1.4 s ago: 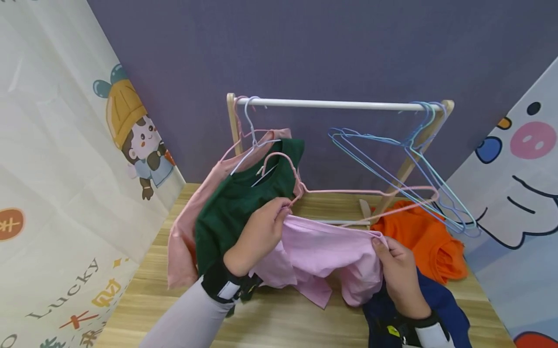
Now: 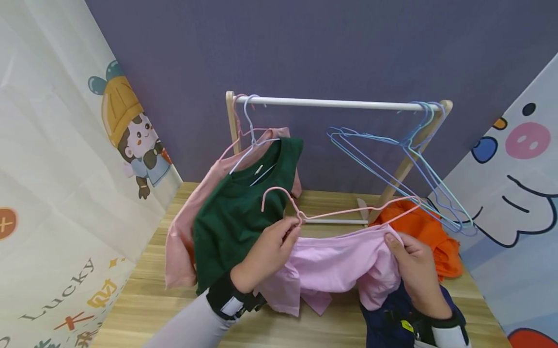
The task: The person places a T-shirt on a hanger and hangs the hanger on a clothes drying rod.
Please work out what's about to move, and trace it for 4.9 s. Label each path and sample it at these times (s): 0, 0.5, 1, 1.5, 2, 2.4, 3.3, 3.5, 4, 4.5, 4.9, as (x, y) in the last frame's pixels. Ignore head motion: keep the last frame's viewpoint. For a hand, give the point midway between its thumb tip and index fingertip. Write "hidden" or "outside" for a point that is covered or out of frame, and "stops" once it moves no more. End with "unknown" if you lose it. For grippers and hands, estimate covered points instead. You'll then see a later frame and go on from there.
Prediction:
light pink T-shirt: (331, 265) (336, 261) (344, 263) (349, 264) (331, 268) (319, 274) (321, 277) (320, 274) (324, 258) (321, 260) (327, 271)
pink wire hanger: (303, 218) (290, 221) (302, 241) (307, 245) (311, 231) (308, 230) (334, 233) (341, 227) (367, 223) (376, 226) (371, 230)
left hand: (304, 230) (294, 234) (298, 253) (304, 258) (310, 241) (305, 239) (314, 246) (303, 241) (272, 218) (276, 216) (289, 238)
right hand: (390, 235) (406, 228) (424, 223) (419, 227) (389, 234) (369, 247) (353, 248) (360, 245) (382, 242) (394, 247) (388, 250)

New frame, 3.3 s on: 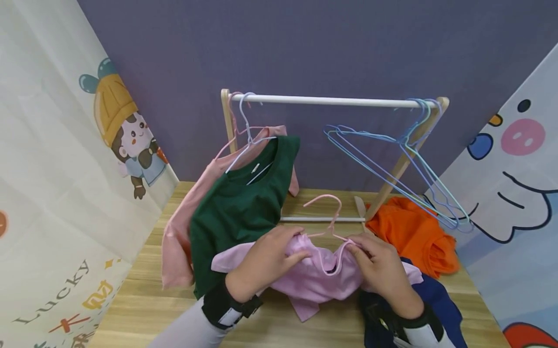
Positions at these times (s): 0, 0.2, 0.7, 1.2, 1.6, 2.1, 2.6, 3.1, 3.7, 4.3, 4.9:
light pink T-shirt: (318, 276) (318, 273) (321, 257) (318, 258) (325, 270) (325, 275) (325, 273) (323, 257) (326, 268) (326, 282) (330, 275)
pink wire hanger: (331, 232) (338, 225) (364, 221) (374, 225) (368, 228) (354, 229) (333, 225) (311, 208) (322, 221) (330, 239) (351, 231)
left hand: (311, 244) (301, 240) (269, 218) (273, 215) (287, 237) (298, 245) (293, 240) (275, 228) (285, 237) (290, 248) (274, 233)
right hand: (351, 246) (357, 243) (379, 241) (391, 245) (385, 248) (370, 248) (375, 246) (417, 239) (399, 246) (375, 271) (397, 274)

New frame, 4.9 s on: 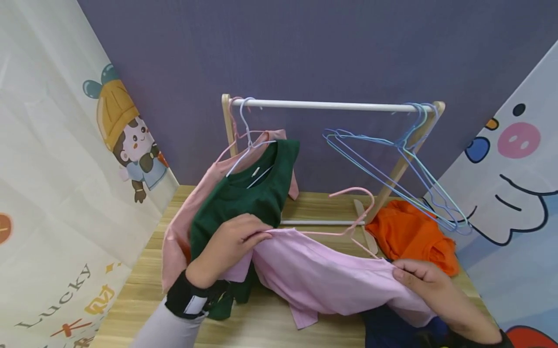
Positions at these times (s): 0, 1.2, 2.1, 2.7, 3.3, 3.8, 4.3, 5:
light pink T-shirt: (330, 276) hidden (289, 239) (286, 231) (276, 224) (275, 216) stops
pink wire hanger: (350, 233) hidden (310, 136) (306, 133) (285, 139) stops
navy blue T-shirt: (394, 327) (394, 327) (394, 327) (394, 327) (394, 327) (394, 327) (394, 327) (397, 303)
salmon T-shirt on a hanger: (194, 206) (212, 179) (217, 181) (217, 180) (220, 179) stops
left hand: (274, 235) (200, 193) (206, 198) stops

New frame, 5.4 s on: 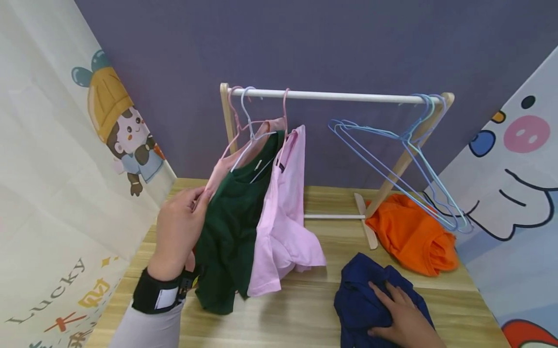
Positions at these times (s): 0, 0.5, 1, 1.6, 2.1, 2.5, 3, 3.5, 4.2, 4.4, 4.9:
navy blue T-shirt: (377, 302) (345, 296) (322, 285) (312, 281) (314, 286) stops
blue wire hanger: (405, 145) (405, 145) (405, 145) (405, 145) (405, 145) (405, 145) (402, 144) (399, 145) (407, 142) (408, 144) (388, 217)
right hand: (371, 311) (335, 296) (311, 283) (301, 280) (313, 263) (380, 181) (414, 161) (413, 166) (418, 157) (421, 171) (405, 244)

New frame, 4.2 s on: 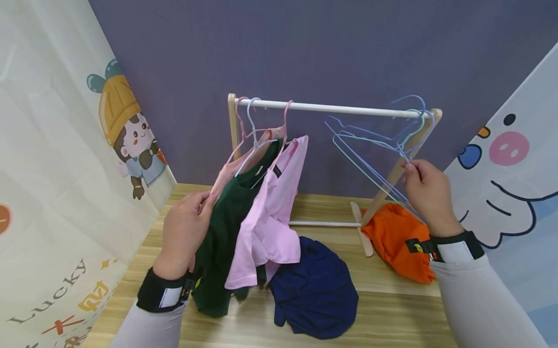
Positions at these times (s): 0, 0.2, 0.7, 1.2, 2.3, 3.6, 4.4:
navy blue T-shirt: (315, 288) (315, 288) (315, 288) (315, 288) (320, 285) (320, 280) (304, 281)
blue wire hanger: (400, 152) (401, 154) (382, 222) (369, 247) (366, 251) stops
salmon T-shirt on a hanger: (225, 176) (225, 176) (222, 176) (223, 174) (202, 202) stops
left hand: (212, 197) (212, 197) (208, 193) (210, 194) (299, 287) (306, 238) (296, 240)
right hand: (410, 166) (413, 178) (399, 248) (383, 272) (376, 275) (374, 277) (379, 273)

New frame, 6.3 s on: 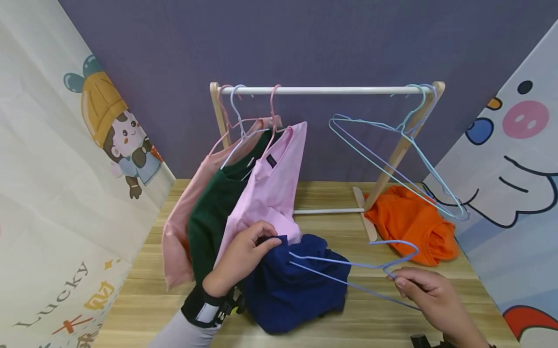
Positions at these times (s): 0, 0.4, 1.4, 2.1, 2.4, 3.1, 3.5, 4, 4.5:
blue wire hanger: (382, 270) (373, 262) (363, 251) (319, 255) (311, 257) (295, 248) (293, 266) (288, 269) (289, 260)
left hand: (281, 242) (286, 255) (294, 260) (314, 267) (308, 262) (285, 247) (283, 262) (278, 266) (272, 257)
right hand: (399, 282) (390, 278) (380, 263) (336, 265) (333, 264) (374, 232) (310, 255) (293, 276) (325, 250)

